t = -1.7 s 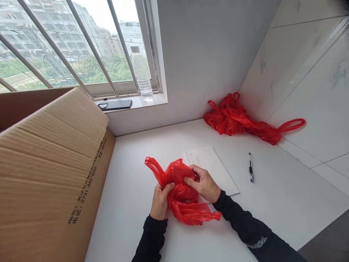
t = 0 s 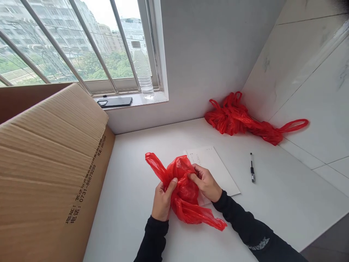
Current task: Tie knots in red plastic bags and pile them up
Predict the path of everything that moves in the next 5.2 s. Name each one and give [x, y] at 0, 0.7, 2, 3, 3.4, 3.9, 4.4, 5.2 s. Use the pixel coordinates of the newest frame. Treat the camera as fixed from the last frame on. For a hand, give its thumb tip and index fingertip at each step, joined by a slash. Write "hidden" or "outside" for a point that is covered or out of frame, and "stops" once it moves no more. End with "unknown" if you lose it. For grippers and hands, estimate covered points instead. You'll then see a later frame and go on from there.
knotted red plastic bag: [182, 188] [177, 181] [172, 173] [173, 170] [172, 170] [170, 170] stops
left hand: [177, 179]/[179, 177] [171, 177]/[172, 174] [173, 178]/[168, 171] [178, 184]/[172, 174] [177, 184]/[170, 175] [171, 180]/[166, 172] [173, 181]/[167, 171] [169, 180]/[164, 170]
right hand: [189, 174]/[185, 173] [184, 181]/[182, 177] [186, 177]/[182, 174] [188, 175]/[190, 174] [188, 176]/[189, 177] [187, 176]/[186, 175] [186, 184]/[185, 165] [187, 181]/[185, 167]

